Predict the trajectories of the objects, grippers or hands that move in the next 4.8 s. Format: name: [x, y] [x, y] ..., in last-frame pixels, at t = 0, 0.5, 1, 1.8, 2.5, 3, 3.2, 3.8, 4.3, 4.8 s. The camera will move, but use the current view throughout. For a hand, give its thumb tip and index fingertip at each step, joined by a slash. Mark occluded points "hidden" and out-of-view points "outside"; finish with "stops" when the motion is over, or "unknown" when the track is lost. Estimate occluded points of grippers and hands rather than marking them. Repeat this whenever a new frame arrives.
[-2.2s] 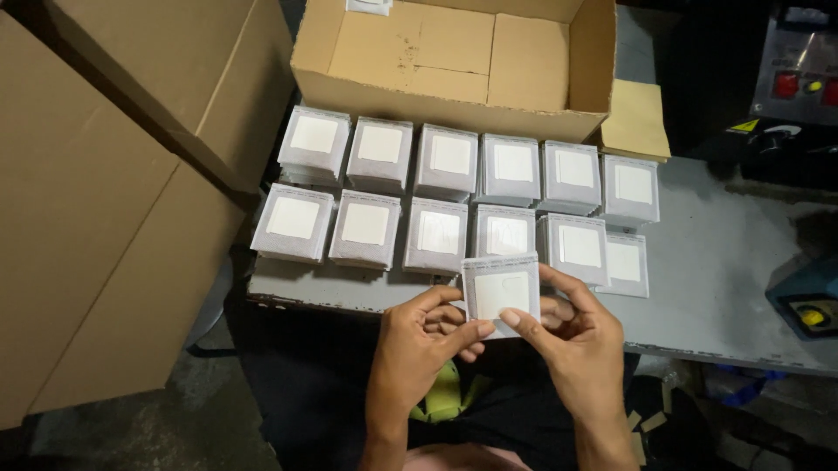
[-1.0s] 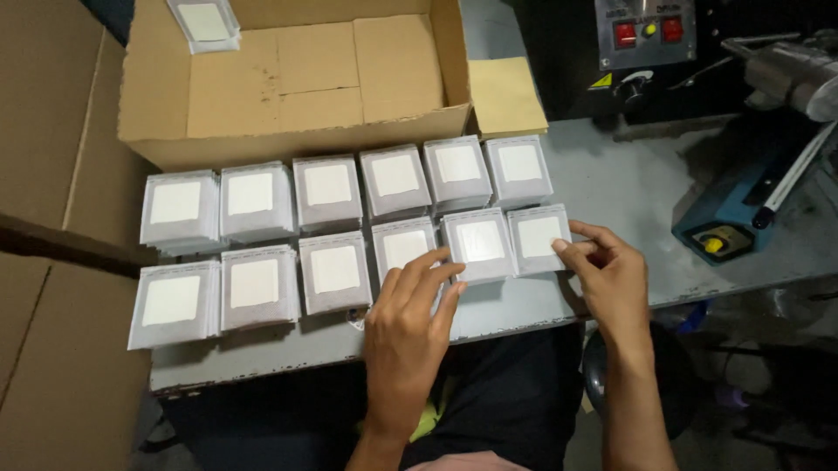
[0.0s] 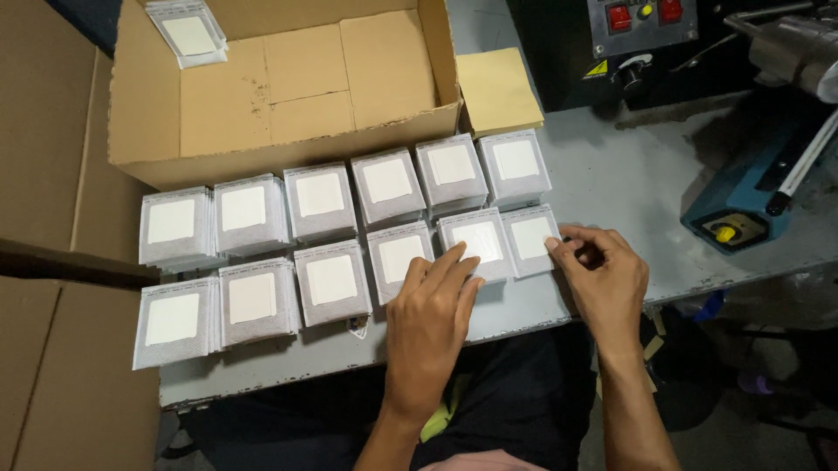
white square sachet bundle: [189, 34] [189, 34] [189, 34] [189, 34] [177, 29] [148, 31] [215, 137] [290, 267] [317, 311] [328, 273]
left hand: [481, 280]/[476, 256] [417, 290]/[404, 253] [154, 125]/[145, 97] [141, 67]/[140, 48] [147, 64]/[138, 52] [58, 33]/[52, 13] [120, 132]/[138, 125] [168, 275]/[228, 275] [205, 307]/[261, 289] [319, 339]/[309, 300]
right hand: [550, 243]/[560, 228] [582, 237]/[582, 230] [429, 131]/[435, 105] [218, 33]/[207, 22] [192, 31]/[198, 22] [148, 29]/[163, 11] [175, 127]/[183, 98] [282, 300]/[289, 278] [313, 335]/[324, 319] [350, 313]/[359, 272]

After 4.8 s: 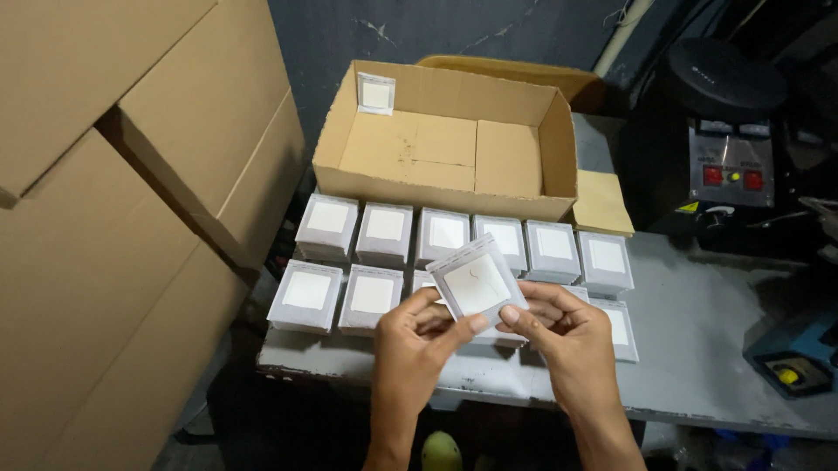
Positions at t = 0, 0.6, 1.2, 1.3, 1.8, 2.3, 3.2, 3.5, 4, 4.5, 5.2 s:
white square sachet bundle: [477, 284] [495, 330] [487, 336] [491, 331] [492, 337] [504, 363] [484, 372] [469, 348] [458, 345] [462, 343] [475, 346]
left hand: [486, 321]/[470, 295] [498, 368]/[491, 349] [464, 325]/[442, 371] [463, 327]/[475, 342] [494, 347]/[491, 330] [456, 333]/[476, 320] [464, 342]/[467, 353] [459, 353]/[446, 335] [460, 352]/[416, 302] [464, 356]/[435, 310] [479, 374]/[443, 315]
right hand: [506, 312]/[508, 288] [516, 302]/[510, 319] [493, 335]/[496, 327] [498, 329]/[508, 328] [501, 336]/[513, 332] [511, 370]/[519, 355] [484, 339]/[486, 311] [499, 339]/[511, 309] [488, 347]/[485, 348] [486, 357]/[479, 348] [493, 347]/[506, 308]

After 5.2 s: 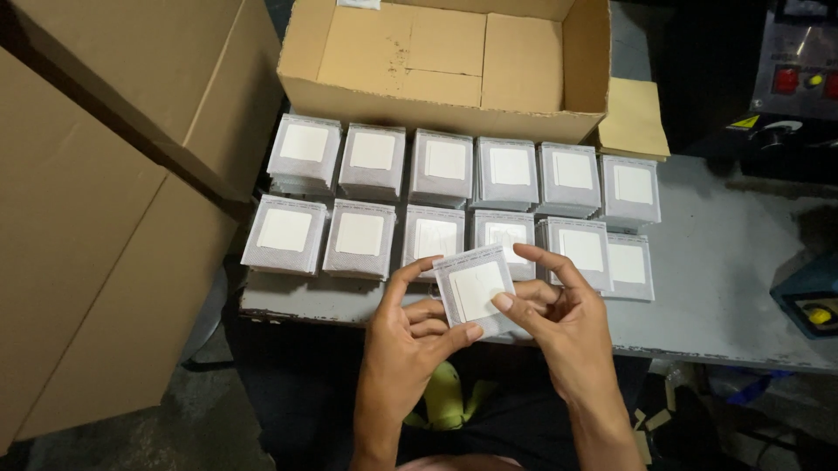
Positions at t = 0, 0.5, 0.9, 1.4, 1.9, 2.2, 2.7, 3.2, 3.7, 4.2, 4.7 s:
white square sachet bundle: [477, 290] [525, 290] [677, 251] [624, 266] [619, 267] [620, 267] [617, 260] stops
white square sachet bundle: [357, 3] [357, 3] [357, 3] [357, 3] [357, 3] [357, 3] [357, 3] [357, 3] [357, 3] [357, 3] outside
left hand: [479, 329]/[440, 259] [492, 319]/[477, 282] [532, 298]/[528, 274] [592, 279]/[597, 257] [593, 282]/[596, 255] [592, 282]/[596, 254] [569, 262]/[569, 222] [380, 71]/[376, 48] [335, 6]/outside outside outside
right hand: [497, 297]/[514, 251] [548, 300]/[573, 260] [706, 261]/[737, 258] [661, 265]/[676, 262] [650, 266]/[668, 263] [649, 266]/[665, 262] [698, 243]/[703, 244] [555, 77]/[562, 66] [409, 14]/outside outside outside

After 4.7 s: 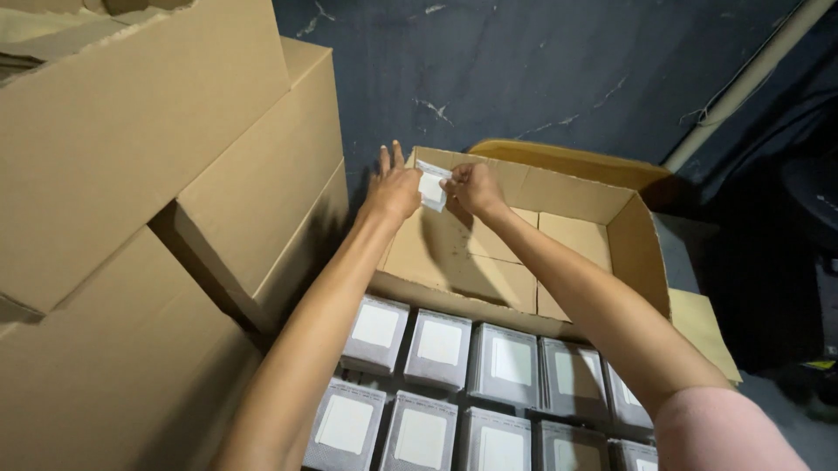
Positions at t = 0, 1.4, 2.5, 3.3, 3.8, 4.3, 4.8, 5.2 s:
white square sachet bundle: [433, 186] outside outside outside outside outside stops
left hand: [418, 195]/[419, 177] outside outside outside outside outside outside outside
right hand: [448, 182]/[448, 182] outside outside outside outside outside outside outside

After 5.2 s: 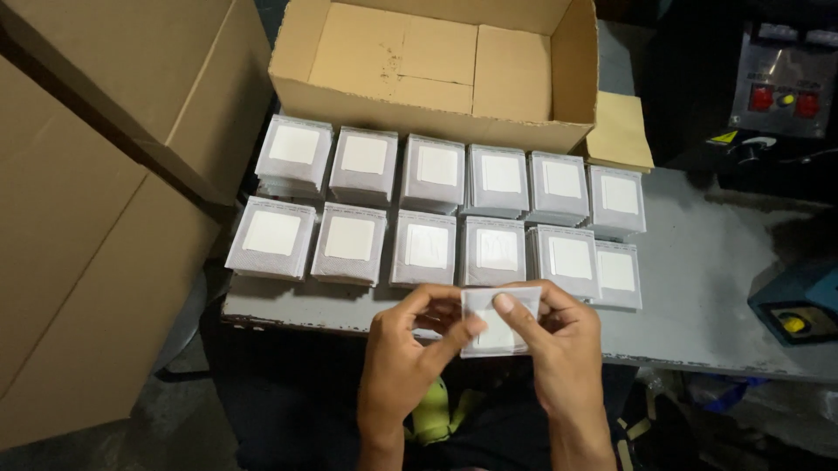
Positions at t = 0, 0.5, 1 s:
white square sachet bundle: [500, 322] [477, 310] [475, 305]
left hand: [483, 323]/[471, 304] [477, 322]/[455, 282] [459, 307]/[432, 262]
right hand: [498, 300]/[497, 294] [504, 313]/[526, 285] [514, 312]/[535, 275]

